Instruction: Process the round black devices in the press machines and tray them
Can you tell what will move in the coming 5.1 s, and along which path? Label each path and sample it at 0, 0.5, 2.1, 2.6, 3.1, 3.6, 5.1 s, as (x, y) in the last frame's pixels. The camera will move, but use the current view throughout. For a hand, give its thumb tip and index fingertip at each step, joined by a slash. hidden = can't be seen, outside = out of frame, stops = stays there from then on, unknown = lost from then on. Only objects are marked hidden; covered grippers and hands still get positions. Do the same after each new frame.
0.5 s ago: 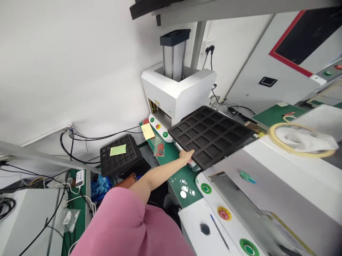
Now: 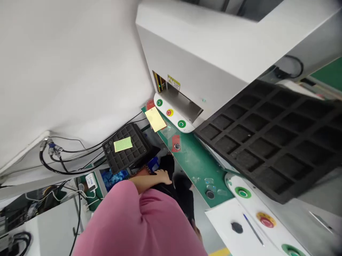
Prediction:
green dot sticker sheet: (123, 144) (123, 144) (125, 144) (121, 156) (123, 152) stops
left hand: (173, 167)/(171, 166) (175, 167)/(170, 158) (122, 149)/(125, 144) (124, 158)/(127, 152) (138, 148)/(134, 143) (141, 147)/(137, 141) (186, 148)/(185, 145)

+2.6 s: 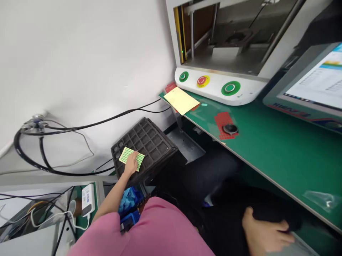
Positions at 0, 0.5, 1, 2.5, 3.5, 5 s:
green dot sticker sheet: (131, 159) (134, 152) stops
round black device: (230, 129) (230, 129) (230, 129) hidden (296, 208) (287, 209)
left hand: (135, 161)/(140, 153) (154, 146)/(149, 139) (159, 144)/(153, 137) (259, 113)/(253, 109) (313, 217)/outside (286, 206)/(314, 220)
right hand: (247, 204)/(286, 220) (253, 217)/(300, 232) unknown

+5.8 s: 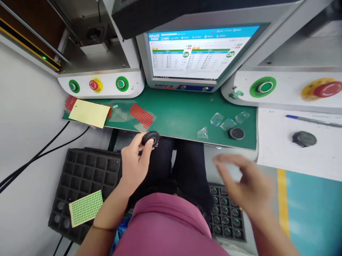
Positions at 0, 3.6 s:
round black device: (151, 139) (171, 169)
left hand: (156, 143)/(159, 140) (174, 177)/(182, 159)
right hand: (213, 160)/(214, 159) (184, 189)/(209, 186)

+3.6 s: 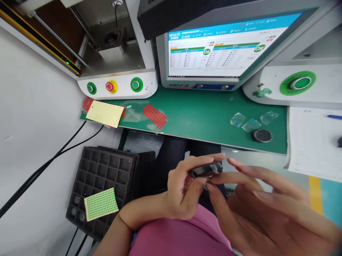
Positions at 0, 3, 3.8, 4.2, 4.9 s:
round black device: (206, 170) (125, 167) (128, 165) stops
round black device: (262, 136) (262, 136) (268, 133) (256, 173) (259, 187)
left hand: (201, 179)/(210, 160) (123, 172)/(128, 164) (152, 157)/(156, 155) (260, 175)/(254, 176) (265, 196)/(258, 185)
right hand: (210, 193)/(249, 192) (225, 163)/(242, 157) (258, 135)/(280, 123) (274, 188)/(283, 148) (274, 199)/outside

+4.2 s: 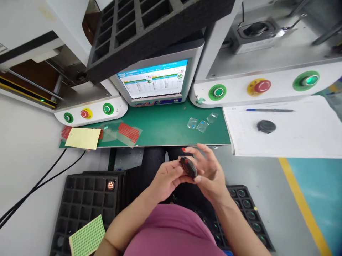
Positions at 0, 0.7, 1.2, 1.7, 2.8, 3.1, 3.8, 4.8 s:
round black device: (188, 167) (184, 176) (184, 184) (185, 183) (182, 185) (184, 187) (143, 150) (146, 161)
clear film piece with blue tab: (192, 124) (192, 124) (192, 124) (192, 124) (192, 124) (192, 124) (192, 124) (172, 148)
left hand: (184, 168)/(194, 170) (191, 183)/(189, 176) (187, 190)/(186, 180) (188, 191)/(187, 180) (183, 190)/(185, 180) (184, 191)/(186, 181) (151, 155)/(150, 152) (151, 160)/(154, 158)
right hand: (196, 175)/(200, 145) (200, 184)/(226, 169) (202, 184)/(205, 179) (202, 189)/(211, 173) (202, 191)/(206, 197) (201, 200)/(203, 210) (190, 165)/(188, 158) (182, 151)/(191, 125)

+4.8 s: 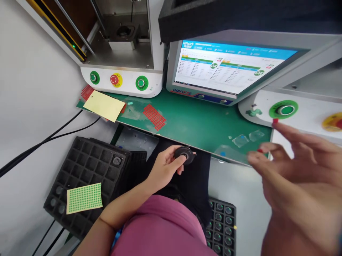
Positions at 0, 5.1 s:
round black device: (184, 155) (116, 163)
left hand: (190, 155)/(188, 153) (119, 164)/(114, 160)
right hand: (242, 162)/(296, 138) (223, 176)/(252, 171)

